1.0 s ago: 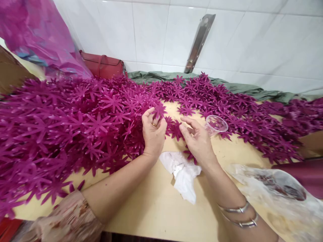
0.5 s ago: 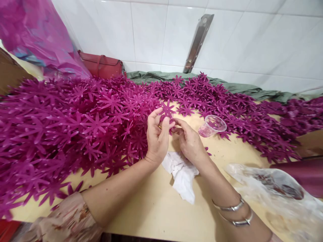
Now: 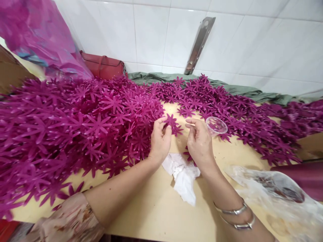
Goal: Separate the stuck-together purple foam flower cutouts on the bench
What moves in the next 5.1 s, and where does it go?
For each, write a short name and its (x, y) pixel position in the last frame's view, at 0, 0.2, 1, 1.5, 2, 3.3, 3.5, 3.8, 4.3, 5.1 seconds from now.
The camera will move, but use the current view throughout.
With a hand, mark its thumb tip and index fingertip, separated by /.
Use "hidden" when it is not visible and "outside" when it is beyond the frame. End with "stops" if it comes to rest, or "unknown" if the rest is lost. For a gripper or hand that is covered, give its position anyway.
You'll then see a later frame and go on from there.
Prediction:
purple foam flower stack: (171, 123) (168, 119) (179, 125) (171, 123) (163, 120) (166, 119) (162, 119) (164, 120) (163, 118) (175, 126)
purple foam flower cutout: hidden hidden hidden (190, 123) (181, 129) (180, 131) (178, 129) (183, 131) (175, 128) hidden
left hand: (169, 126)/(167, 119) (167, 123)/(164, 116) (180, 126)/(177, 125) (170, 121)/(166, 124) (159, 120)/(160, 119) (177, 123)/(165, 114) (172, 119)/(163, 115) (176, 120)/(167, 115) (173, 122)/(162, 114) (173, 123)/(174, 122)
right hand: (192, 129)/(185, 122) (187, 127)/(183, 121) (185, 126)/(181, 128) (194, 121)/(191, 130) (182, 125)/(184, 125) (180, 126)/(180, 128) (181, 127)/(184, 133) (180, 127)/(186, 132) (179, 130)/(187, 133) (187, 130)/(182, 119)

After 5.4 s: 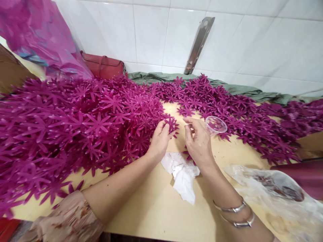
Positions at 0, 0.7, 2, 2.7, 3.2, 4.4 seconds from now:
purple foam flower stack: (171, 124) (178, 126) (169, 118) (177, 125) (170, 119) (179, 125)
left hand: (171, 123)/(170, 122) (181, 124)/(176, 127) (171, 118)/(166, 120) (182, 124)/(176, 127) (170, 117)/(163, 121) (181, 123)/(175, 130)
right hand: (188, 126)/(182, 120) (183, 127)/(181, 129) (185, 125)/(183, 118) (188, 122)/(190, 125) (190, 119)/(190, 123) (183, 123)/(185, 126)

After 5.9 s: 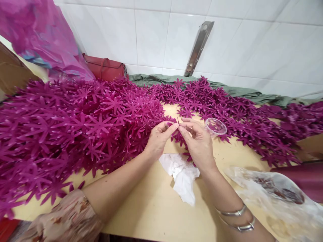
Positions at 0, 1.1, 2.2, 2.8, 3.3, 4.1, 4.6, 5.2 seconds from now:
purple foam flower stack: (177, 126) (168, 123) (170, 123) (176, 123) (179, 124) (173, 124) (177, 124) (180, 133)
left hand: (179, 125)/(175, 127) (169, 118)/(166, 112) (168, 120)/(169, 121) (178, 124)/(176, 114) (181, 125)/(176, 122) (172, 118)/(170, 122) (177, 121)/(171, 121) (181, 133)/(185, 126)
right hand: (180, 126)/(180, 126) (189, 122)/(189, 125) (192, 121)/(189, 127) (185, 126)/(185, 118) (181, 127)/(184, 117) (196, 119)/(194, 125) (194, 122)/(192, 124) (196, 123)/(192, 119)

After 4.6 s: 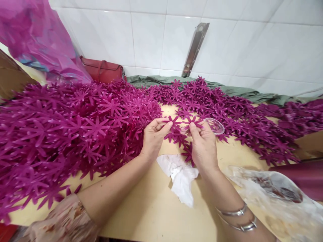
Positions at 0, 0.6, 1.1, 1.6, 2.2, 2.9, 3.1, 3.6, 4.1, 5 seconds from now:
purple foam flower stack: (174, 124) (177, 133) hidden hidden hidden hidden hidden hidden hidden hidden
purple foam flower stack: (189, 153) (189, 153) (188, 148) (198, 148) (190, 125) (182, 129) (184, 129) (181, 131) (185, 131) (179, 130)
left hand: (174, 122)/(169, 122) (178, 133)/(182, 126) (172, 138)/(182, 134) (171, 135)/(180, 129) (185, 133)/(183, 119) (181, 126)/(181, 129) (181, 125)/(179, 131) (180, 124)/(179, 125) (182, 130)/(181, 130) (180, 126)/(175, 123)
right hand: (191, 122)/(189, 124) (192, 123)/(189, 120) (189, 152)/(187, 147) (201, 151)/(197, 147) (193, 123)/(193, 123) (179, 129)/(178, 120) (181, 128)/(182, 125) (184, 127)/(186, 136) (180, 128)/(178, 122) (174, 134)/(174, 119)

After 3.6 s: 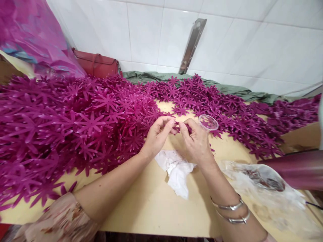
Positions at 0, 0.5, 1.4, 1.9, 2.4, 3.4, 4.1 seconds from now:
purple foam flower stack: (178, 126) (181, 127) (176, 126) (177, 125) (177, 125) (171, 120) (169, 112)
purple foam flower cutout: hidden hidden hidden hidden hidden (183, 120) (195, 117)
left hand: (176, 121)/(175, 121) (178, 126)/(177, 126) (176, 122)/(172, 119) (176, 123)/(171, 119) (178, 126)/(172, 123) (170, 121)/(163, 124) (164, 119)/(160, 119)
right hand: (180, 123)/(182, 132) (177, 124)/(174, 118) (171, 130)/(171, 116) (178, 124)/(179, 124) (182, 125)/(179, 129) (187, 120)/(185, 125) (201, 115)/(198, 119)

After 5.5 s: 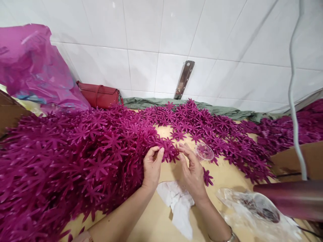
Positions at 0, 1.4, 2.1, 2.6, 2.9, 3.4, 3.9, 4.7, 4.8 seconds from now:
left hand: (164, 149)/(162, 150) (160, 149)/(154, 146) (171, 155)/(164, 149) (158, 150)/(155, 147) (160, 150)/(157, 146) (168, 154)/(162, 148) (167, 153)/(164, 150) (164, 154)/(160, 149) (164, 153)/(162, 151)
right hand: (180, 155)/(179, 149) (184, 148)/(182, 149) (175, 152)/(173, 153) (189, 146)/(180, 147) (181, 149)/(179, 145) (173, 152)/(171, 153) stops

